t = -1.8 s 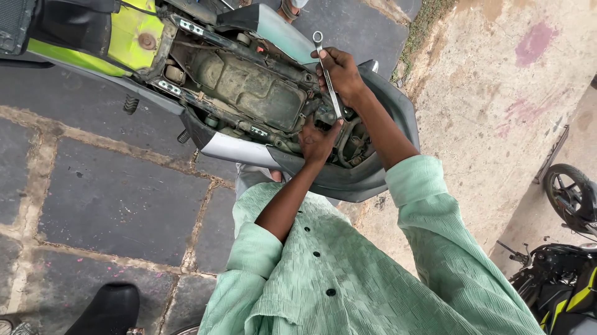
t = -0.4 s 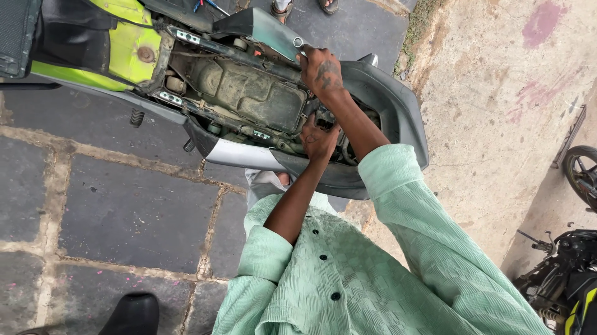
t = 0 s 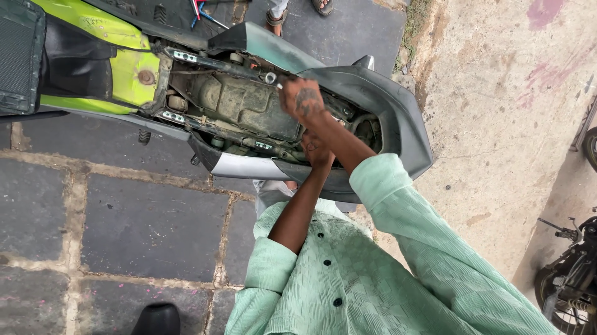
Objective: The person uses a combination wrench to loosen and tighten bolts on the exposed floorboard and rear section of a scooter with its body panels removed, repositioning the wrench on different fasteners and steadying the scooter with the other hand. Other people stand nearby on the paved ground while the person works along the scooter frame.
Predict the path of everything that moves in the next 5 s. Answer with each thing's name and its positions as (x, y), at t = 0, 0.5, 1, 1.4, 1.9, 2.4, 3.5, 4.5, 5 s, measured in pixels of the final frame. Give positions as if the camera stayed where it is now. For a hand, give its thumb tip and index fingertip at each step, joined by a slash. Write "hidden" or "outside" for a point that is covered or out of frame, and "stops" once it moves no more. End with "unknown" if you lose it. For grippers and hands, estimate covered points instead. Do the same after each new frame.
silver ring wrench: (304, 100) (301, 110) (305, 100) (314, 91) (309, 93) (304, 105) (315, 89) (299, 126) (302, 121)
left hand: (344, 128)/(328, 128) (344, 122)/(318, 115) (341, 125)/(327, 121) (346, 126)/(328, 126) (348, 116)/(308, 118) (346, 112)/(322, 115) (331, 126)/(323, 114) (339, 122)/(320, 121) (341, 131)/(320, 122)
right hand: (279, 89)/(282, 83) (265, 112)/(271, 110) (269, 91)/(272, 82) (289, 69)/(296, 58) (271, 81)/(279, 71) (273, 98)/(280, 94) (297, 76)/(302, 76) (262, 137)/(268, 127) (283, 118)/(286, 115)

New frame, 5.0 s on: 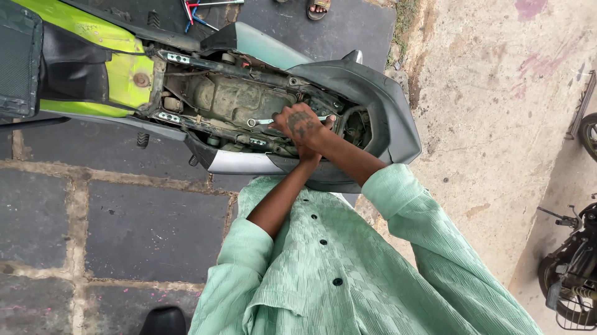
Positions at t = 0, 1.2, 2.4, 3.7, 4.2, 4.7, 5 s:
silver ring wrench: (291, 120) (297, 97) (312, 82) (292, 122) (295, 96) (290, 108) (302, 84)
left hand: (331, 128)/(310, 121) (332, 122)/(315, 113) (335, 124)/(303, 121) (330, 127)/(319, 127) (332, 118)/(313, 112) (329, 123)/(322, 126) (332, 118)/(319, 121)
right hand: (272, 118)/(275, 115) (274, 95)/(288, 96) (295, 71)/(308, 79) (283, 132)/(285, 122) (289, 93)/(296, 79) (282, 107)/(290, 102) (290, 88)/(297, 85)

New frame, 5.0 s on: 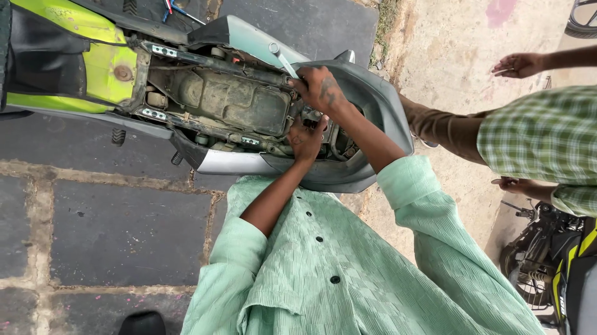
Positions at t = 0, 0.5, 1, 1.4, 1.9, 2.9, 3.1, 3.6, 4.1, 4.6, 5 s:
silver ring wrench: (299, 82) (287, 113) (303, 87) (307, 82) (296, 105) (337, 104) (341, 103) (351, 103) (350, 102) (348, 108) (346, 91)
left hand: (328, 117)/(314, 119) (326, 121)/(316, 119) (330, 122)/(313, 114) (331, 121)/(311, 121) (333, 126)/(308, 120) (336, 126)/(332, 120) (331, 128)/(329, 123) (343, 130)/(335, 119) (340, 133)/(338, 126) (347, 135)/(342, 129) (352, 142)/(335, 127)
right hand: (288, 85)/(294, 82) (286, 113)/(296, 108) (292, 90)/(304, 92) (300, 84)/(312, 89) (288, 110)/(301, 107) (333, 111)/(334, 100) (339, 114)/(333, 100) (345, 112)/(348, 104) (351, 106)/(349, 100) (351, 112)/(348, 104) (341, 93)/(338, 88)

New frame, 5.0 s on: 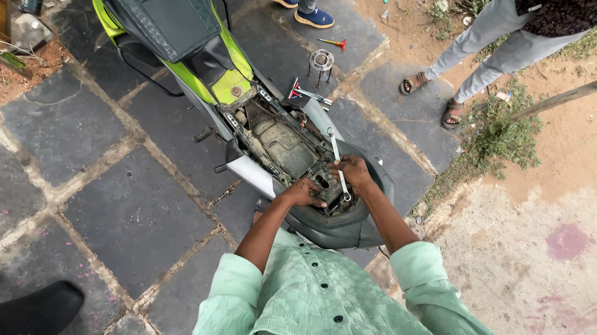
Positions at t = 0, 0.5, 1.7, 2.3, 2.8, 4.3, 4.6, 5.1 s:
silver ring wrench: (339, 165) (343, 164) (329, 137) (341, 145) (347, 151) (324, 159) (299, 185) (310, 174)
left hand: (324, 207)/(320, 191) (325, 195)/(326, 190) (320, 189)/(322, 197) (320, 194)/(322, 198) (320, 200)/(322, 205) (314, 187)/(314, 189) (315, 190)/(315, 190) (320, 194)/(318, 191)
right hand: (334, 162)/(335, 160) (341, 162)/(346, 158) (337, 125)/(335, 125) (334, 109)/(330, 116) (326, 111)/(324, 119) (318, 121)/(314, 124) (278, 168)/(275, 175) (298, 177)/(300, 180)

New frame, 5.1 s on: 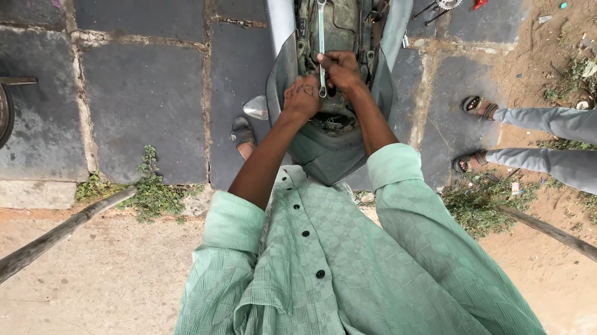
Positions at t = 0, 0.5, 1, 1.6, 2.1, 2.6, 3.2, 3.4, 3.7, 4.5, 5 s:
silver ring wrench: (322, 47) (350, 39) (346, 32) (353, 13) stops
left hand: (314, 94)/(315, 90) (315, 102)/(320, 94) (312, 98)/(312, 99) (316, 98)/(317, 98) (317, 96)/(318, 95) (319, 99)/(317, 101) (319, 100)/(318, 97) (319, 101)/(323, 90) (318, 97)/(326, 87) (320, 108)/(319, 89) (321, 107)/(321, 93)
right hand: (316, 55)/(315, 61) (343, 54)/(350, 51) (340, 65)/(345, 62) (337, 99)/(343, 98) (340, 99)/(343, 95) (340, 98)/(342, 95) (338, 101)/(342, 97) (340, 101)/(342, 94) (344, 101)/(345, 96) (341, 104)/(347, 105) (344, 103)/(343, 98)

